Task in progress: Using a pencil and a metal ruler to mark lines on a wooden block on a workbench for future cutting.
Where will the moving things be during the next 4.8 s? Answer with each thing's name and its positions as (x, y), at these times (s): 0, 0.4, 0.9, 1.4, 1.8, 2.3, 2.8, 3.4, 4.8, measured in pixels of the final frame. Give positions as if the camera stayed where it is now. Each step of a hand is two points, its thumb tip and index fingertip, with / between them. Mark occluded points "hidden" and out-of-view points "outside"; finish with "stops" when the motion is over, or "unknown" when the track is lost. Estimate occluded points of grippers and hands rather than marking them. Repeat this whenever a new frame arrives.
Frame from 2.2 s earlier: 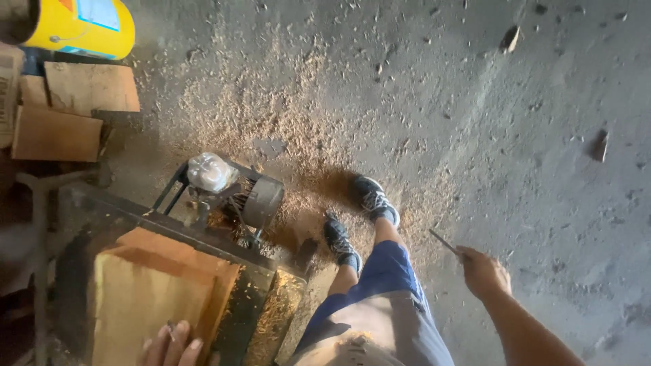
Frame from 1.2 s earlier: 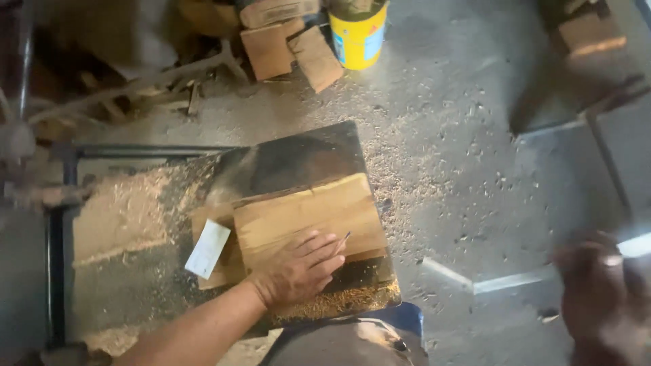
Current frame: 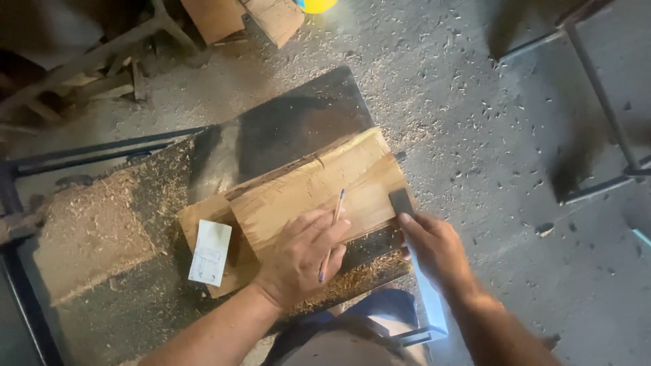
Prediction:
metal try square ruler: (421, 266) (422, 264) (419, 263) (417, 262) (418, 262) (416, 262) (416, 261) (408, 298) (467, 300)
blue-tipped pen: (332, 235) (332, 235) (330, 234) (327, 235) (326, 234) (325, 234) (325, 235) (314, 248) (379, 316)
left hand: (343, 246)/(349, 223) (341, 246)/(351, 222) (338, 248)/(346, 223) (333, 244)/(341, 221) (330, 242)/(339, 222) (330, 241)/(338, 222) (329, 242)/(338, 225) (328, 271)/(332, 238) (398, 320)/(400, 309)
right hand: (404, 216)/(389, 238) (401, 208)/(398, 241) (399, 206)/(395, 242) (397, 205)/(393, 241) (397, 207)/(389, 235) (396, 206)/(394, 241) (394, 206)/(389, 236) (384, 288)/(384, 287) (405, 312)/(431, 294)

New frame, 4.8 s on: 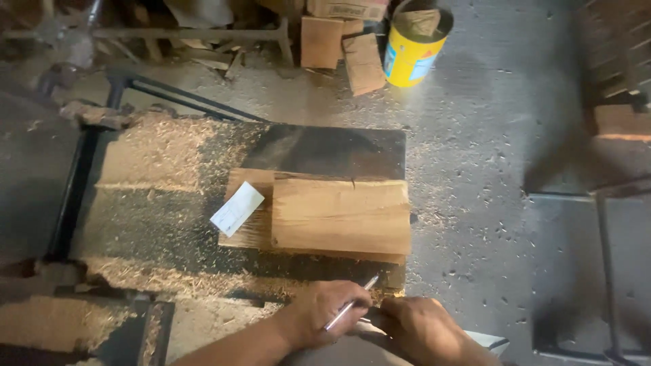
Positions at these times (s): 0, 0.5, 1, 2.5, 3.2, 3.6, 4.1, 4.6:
metal try square ruler: (417, 330) (359, 329) (369, 307) (435, 241) stops
blue-tipped pen: (351, 303) (318, 301) (285, 280) (355, 251) stops
left hand: (363, 311)/(367, 306) (336, 310)/(339, 310) (302, 287)/(303, 286) (360, 253)/(364, 239) stops
right hand: (365, 325)/(390, 323) (360, 334)/(361, 327) (379, 323)/(379, 300) (431, 253)/(428, 230) stops

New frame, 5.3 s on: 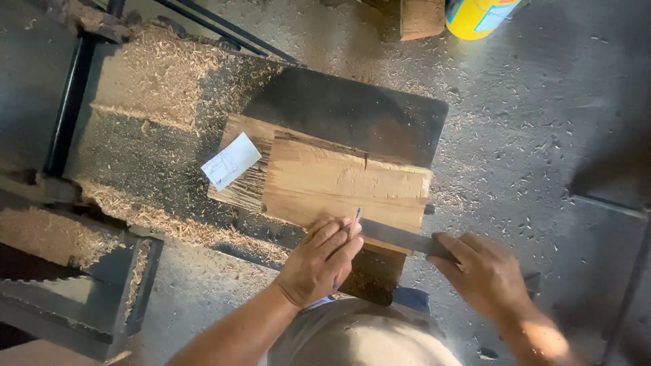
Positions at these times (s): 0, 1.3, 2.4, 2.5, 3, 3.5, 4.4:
metal try square ruler: (444, 249) (443, 249) (440, 256) (431, 261) (428, 257) (392, 234) (367, 226)
blue-tipped pen: (347, 248) (346, 247) (353, 244) (362, 247) (340, 245) (313, 212) (296, 206)
left hand: (347, 249)/(361, 237) (349, 251)/(361, 240) (367, 255)/(367, 237) (379, 267)/(378, 241) (360, 264)/(355, 241) (321, 228)/(331, 207) (305, 220)/(313, 207)
right hand: (434, 260)/(436, 236) (432, 261)/(438, 234) (425, 262)/(429, 239) (418, 271)/(413, 246) (443, 271)/(463, 240) (437, 256)/(429, 250) (413, 251)/(414, 239)

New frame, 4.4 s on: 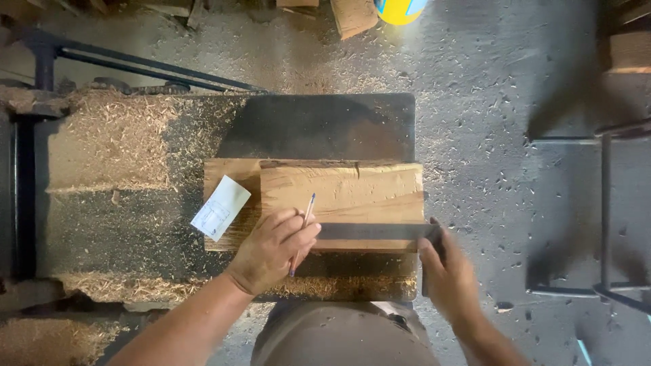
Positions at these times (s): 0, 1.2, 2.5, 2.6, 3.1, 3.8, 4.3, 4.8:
metal try square ruler: (376, 232) (377, 233) (398, 246) (432, 247) (599, 242) (507, 244) (441, 286) (417, 257)
blue-tipped pen: (302, 234) (303, 233) (302, 233) (303, 234) (318, 235) (327, 238) (343, 272) (316, 297)
left hand: (315, 244)/(320, 229) (319, 246)/(319, 226) (319, 248)/(318, 224) (322, 250)/(321, 224) (333, 254)/(335, 226) (343, 253)/(344, 225) (365, 289)/(365, 255) (337, 320)/(339, 287)
right hand: (427, 242)/(422, 229) (410, 251)/(442, 216) (454, 271)/(464, 284) (472, 281)/(476, 277) (582, 281)/(578, 278) (489, 270)/(477, 266) (436, 296)/(425, 290) (365, 280)/(355, 261)

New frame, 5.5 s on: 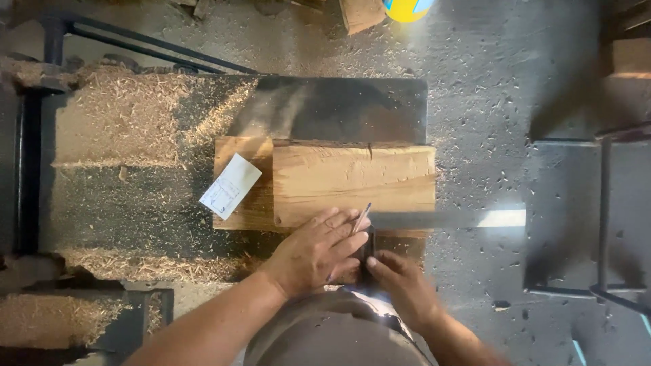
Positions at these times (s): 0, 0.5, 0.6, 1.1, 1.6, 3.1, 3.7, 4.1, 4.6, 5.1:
metal try square ruler: (432, 219) (445, 210) (446, 210) (448, 208) (444, 211) (449, 214) (445, 214) stops
blue-tipped pen: (349, 242) (357, 233) stops
left hand: (361, 263)/(368, 236) (372, 266)/(376, 227) stops
right hand: (368, 260)/(357, 269) (374, 256)/(368, 267) (373, 256)/(374, 270) (375, 253)/(370, 268) (372, 258)/(369, 272) (377, 261)/(375, 276) (437, 231)/(445, 212) (442, 224)/(444, 212) stops

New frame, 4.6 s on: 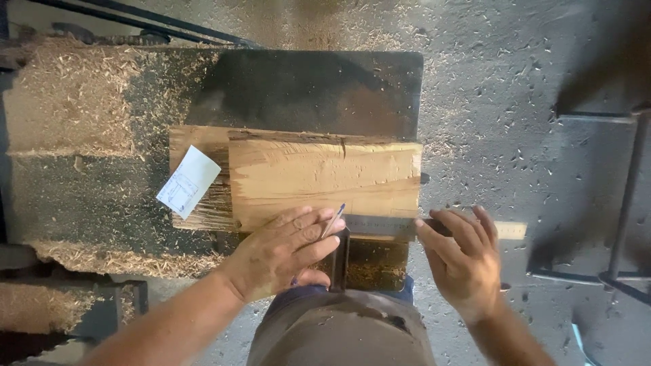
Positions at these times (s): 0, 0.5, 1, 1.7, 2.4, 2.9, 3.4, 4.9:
right hand: (422, 231)/(419, 224) (422, 234)/(418, 227) (407, 254)/(409, 225) (364, 275)/(366, 235) (363, 286)/(369, 254) (364, 284)/(370, 257) (364, 281)/(363, 237) (371, 268)/(372, 237)

